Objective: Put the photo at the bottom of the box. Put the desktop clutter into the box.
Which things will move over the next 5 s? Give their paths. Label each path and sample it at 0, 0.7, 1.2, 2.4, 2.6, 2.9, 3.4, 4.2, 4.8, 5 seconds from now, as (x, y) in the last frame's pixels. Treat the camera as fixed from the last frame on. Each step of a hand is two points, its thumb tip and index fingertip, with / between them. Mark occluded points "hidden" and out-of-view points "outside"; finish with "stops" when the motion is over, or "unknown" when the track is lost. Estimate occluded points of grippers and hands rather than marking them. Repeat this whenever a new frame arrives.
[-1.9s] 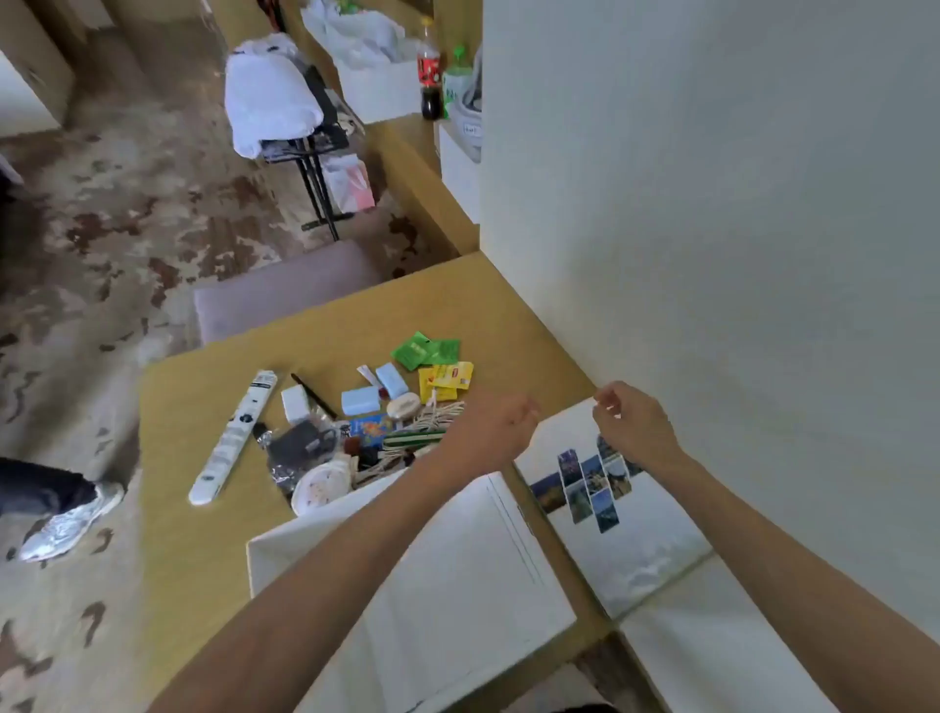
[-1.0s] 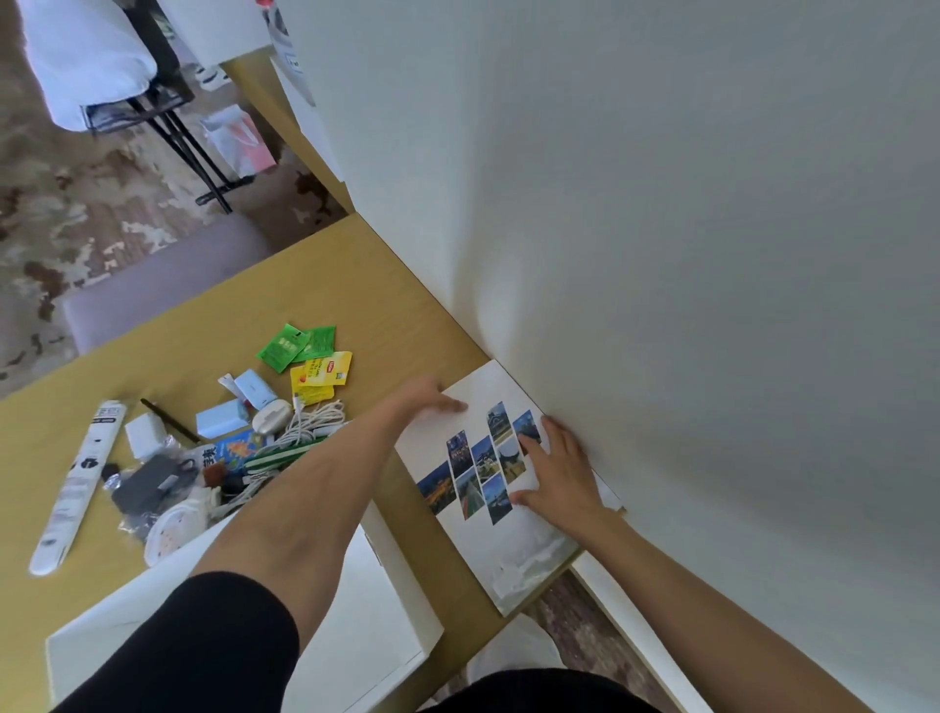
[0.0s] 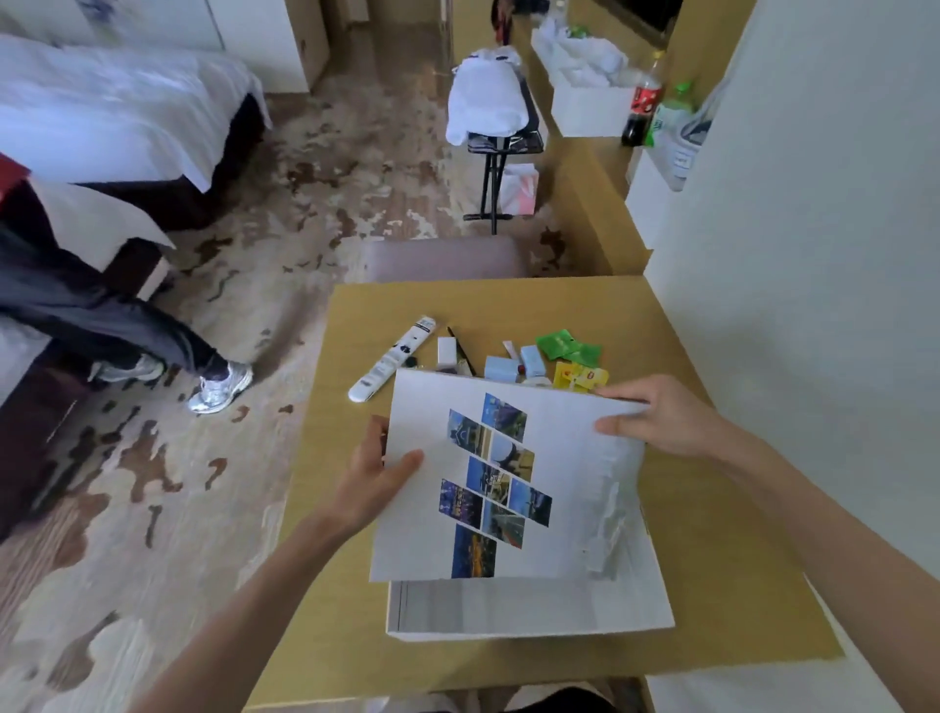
white photo collage sheet: (502, 481) (516, 539) (513, 555) stops
round white bear-print pouch: (454, 423) (454, 423) (454, 423) (450, 425) (468, 396) (500, 365) (516, 384) (434, 495) (441, 512) (444, 518)
round white bear-print pouch: hidden hidden hidden (440, 448) (445, 446) (454, 450) (391, 403) (357, 508) (450, 488) (446, 484)
left hand: (420, 447)/(402, 429) (441, 487)/(437, 439) (477, 512)/(484, 484) (411, 430)/(413, 421) (443, 439)/(445, 413) (446, 453)/(464, 431) (380, 374)/(386, 386) (360, 507)/(330, 472) (427, 485)/(424, 454) (397, 475)/(385, 451)
right hand: (595, 424)/(584, 399) (588, 462)/(579, 441) (569, 528)/(554, 494) (448, 434)/(456, 409) (463, 397)/(484, 397) (505, 367)/(504, 367) (526, 382)/(516, 381) (424, 487)/(438, 500) (456, 482)/(459, 474) (452, 480)/(458, 474)

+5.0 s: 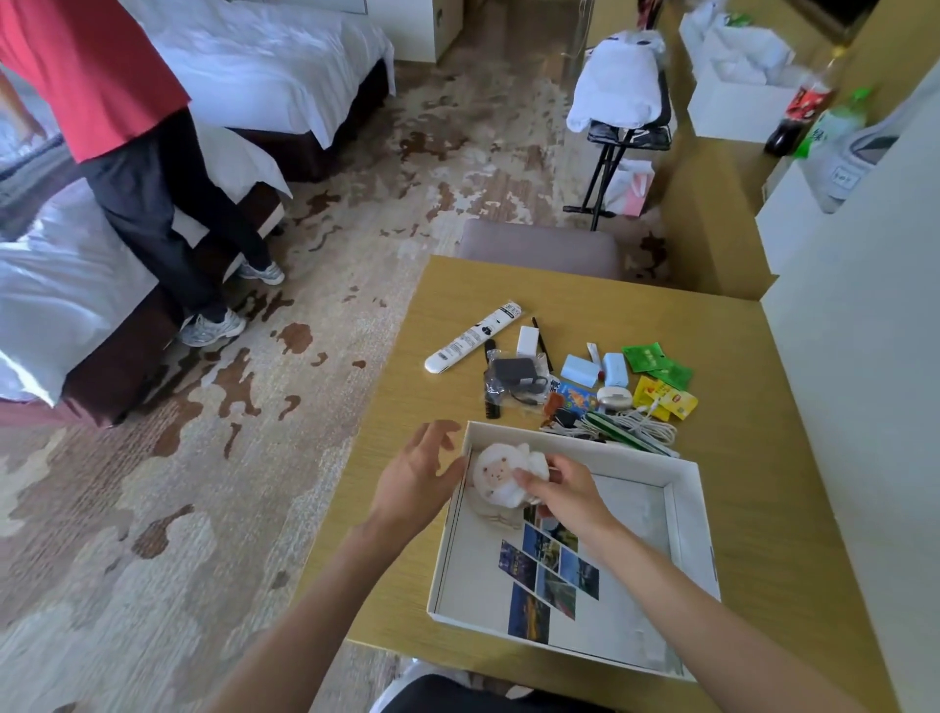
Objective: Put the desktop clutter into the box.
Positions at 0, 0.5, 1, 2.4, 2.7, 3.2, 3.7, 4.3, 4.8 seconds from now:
long white printed package: (473, 337) (473, 337) (473, 337) (486, 308) (525, 324) (560, 430) (558, 465) (550, 617) (550, 617)
black power adapter in clear bag: (517, 375) (517, 375) (517, 375) (583, 361) (628, 400) (604, 509) (620, 514) stops
left hand: (463, 453)/(457, 427) (465, 461)/(460, 453) (441, 402)/(452, 402) (460, 347)/(454, 321) (490, 376)/(487, 337) (514, 479)/(518, 438) (500, 504)/(511, 461) (512, 543)/(516, 523) (500, 465)/(508, 451)
right hand: (514, 472)/(521, 467) (498, 461)/(514, 461) (542, 402)/(540, 399) (561, 366)/(586, 324) (625, 399)/(618, 359) (613, 544)/(603, 472) (610, 552)/(620, 464) (604, 609)/(595, 598) (581, 542)/(571, 530)

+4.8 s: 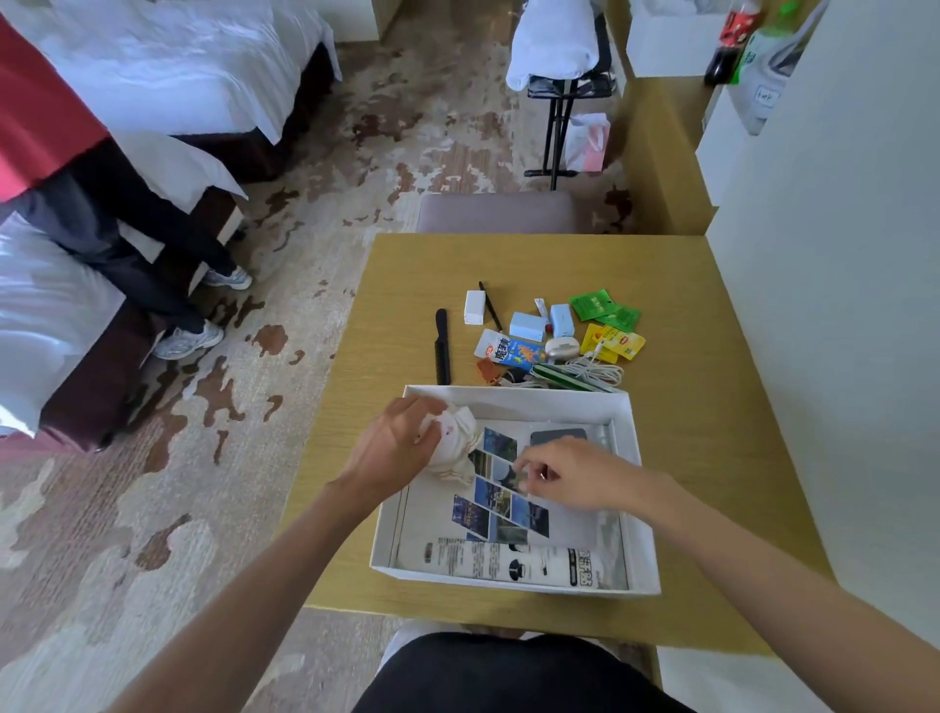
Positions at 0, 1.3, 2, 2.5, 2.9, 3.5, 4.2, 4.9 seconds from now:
black comb: (442, 347) (437, 340) (442, 346) (418, 450) (440, 446) (506, 463) (504, 567) (504, 567)
brown and black trinket in clear wrap: (491, 372) (487, 370) (559, 319) (496, 461) (497, 504) stops
left hand: (434, 422)/(442, 408) (432, 347)/(426, 343) (434, 365)/(440, 351) (418, 447)/(424, 439) (429, 454)/(438, 445) (457, 452)/(468, 442) (437, 421)/(448, 417) (465, 354)/(473, 355)
right hand: (520, 484)/(513, 475) (483, 367)/(489, 360) (546, 310)/(541, 310) (479, 465)/(477, 461) (511, 469)/(503, 448) (563, 465)/(551, 469) (539, 454)/(531, 458) (537, 323)/(536, 314)

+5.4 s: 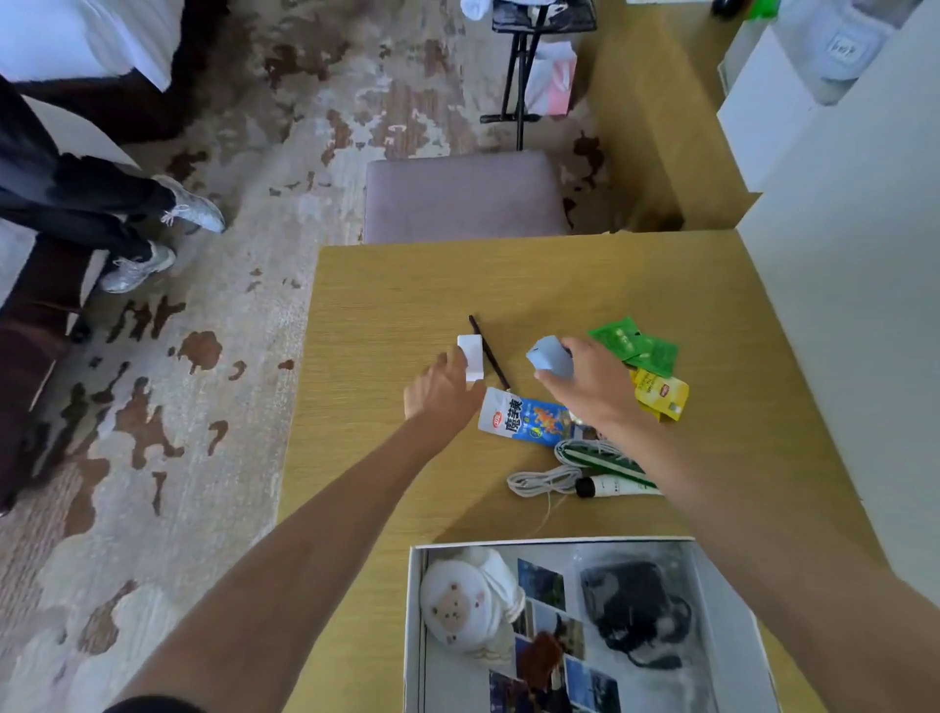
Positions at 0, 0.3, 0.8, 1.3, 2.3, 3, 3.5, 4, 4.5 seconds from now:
brown and black trinket in clear wrap: (542, 673) (542, 673) (542, 673) (542, 673) (532, 690) (583, 637) (594, 662) (615, 675) (615, 675)
light blue box: (551, 357) (597, 376) (653, 482) (573, 703) outside stops
small white box: (470, 356) (476, 351) (485, 411) (455, 696) (417, 704) outside (560, 712) outside outside
left hand: (478, 380)/(460, 364) (490, 351)/(452, 334) (491, 399)/(487, 390) (470, 708)/(462, 656) outside/(436, 657) outside/(588, 689) outside/(578, 672) (493, 704)/(527, 684) (498, 462)/(520, 463)
right hand: (541, 369)/(557, 355) (580, 390)/(596, 372) (641, 495)/(642, 467) outside/(555, 684) outside/(492, 690) (650, 711)/(637, 692) outside/(615, 703) (643, 603)/(615, 569) (603, 462)/(588, 451)

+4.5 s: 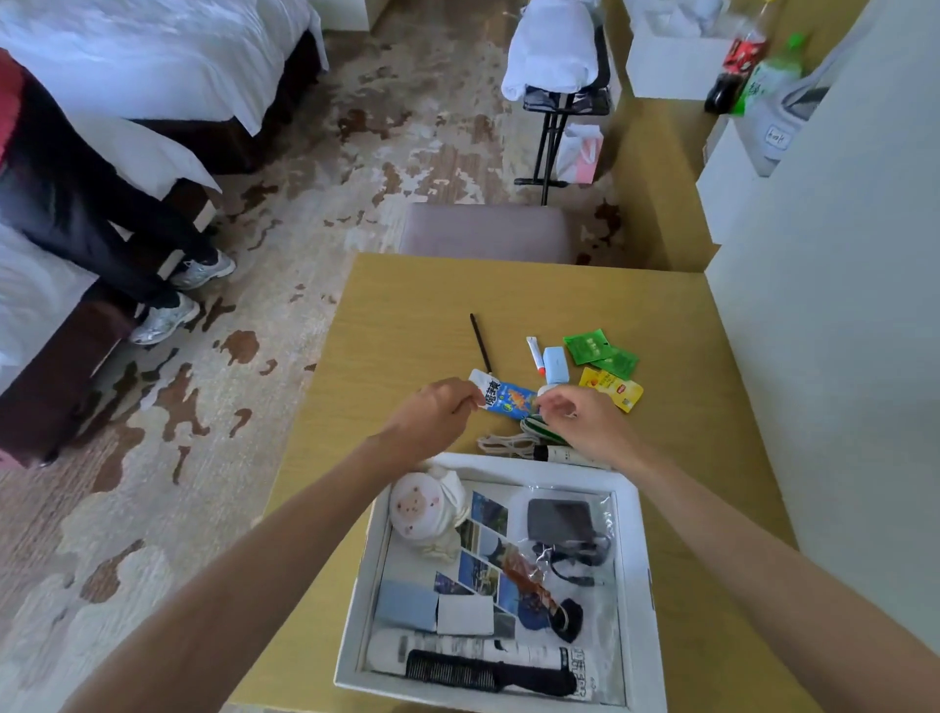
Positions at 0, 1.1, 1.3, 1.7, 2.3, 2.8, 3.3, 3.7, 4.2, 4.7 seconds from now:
blue snack packet: (502, 395) (530, 365) (549, 355) (582, 364) (511, 576) (456, 642) stops
black pencil: (480, 343) (475, 352) (464, 360) (469, 372) (411, 503) (421, 518) (484, 559) (463, 570) (440, 582) (440, 582)
large coiled white cable: (579, 426) (579, 426) (579, 426) (579, 426) (579, 426) (579, 426) (579, 426) (579, 426) (579, 426) (558, 413)
left hand: (462, 397)/(480, 404) (466, 347)/(489, 331) (456, 354)/(469, 349) (465, 376)/(472, 368) (399, 521)/(419, 509) (400, 533)/(419, 527) (468, 567)/(477, 557) (465, 578)/(467, 567) (498, 428)/(509, 429) (521, 420)/(518, 419)
right hand: (545, 411)/(536, 404) (545, 380)/(543, 383) (556, 368)/(558, 367) (592, 356)/(590, 360) (511, 557)/(501, 543) (441, 616)/(432, 613) (523, 577)/(520, 576) (539, 550)/(531, 545) (613, 426)/(603, 424) (560, 426)/(568, 406)

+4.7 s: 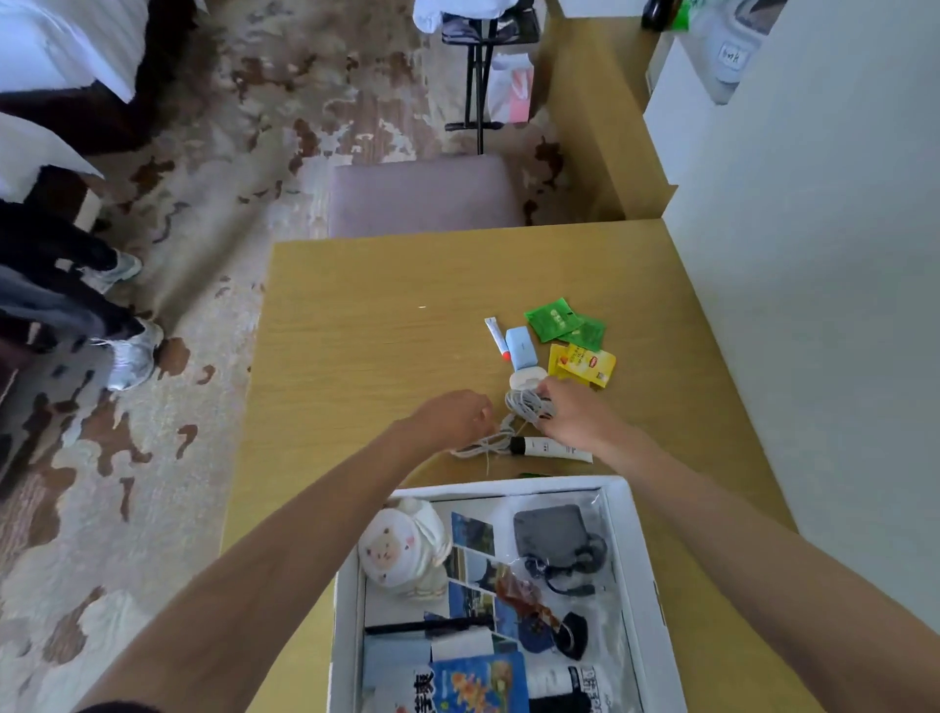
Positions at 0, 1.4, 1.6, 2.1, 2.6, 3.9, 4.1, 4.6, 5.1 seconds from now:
small coiled white cable: (483, 441) (446, 420) (429, 468) (378, 505) (328, 525) (502, 569) (501, 571) (480, 557) (465, 559)
large coiled white cable: (532, 404) (583, 365) (583, 376) (527, 546) (477, 530) hidden hidden hidden (467, 534)
left hand: (492, 422)/(489, 419) (452, 407)/(457, 406) (436, 453)/(447, 446) (394, 523)/(394, 493) (348, 547)/(346, 508) (505, 591)/(500, 541) (486, 576)/(499, 535) (458, 567)/(489, 527) (520, 468)/(525, 448)
right hand: (536, 421)/(541, 395) (582, 374)/(574, 360) (581, 379)/(576, 356) (538, 523)/(538, 494) (466, 514)/(474, 514) (580, 545)/(572, 520) (573, 557)/(562, 533) (578, 539)/(565, 513) (626, 453)/(611, 443)

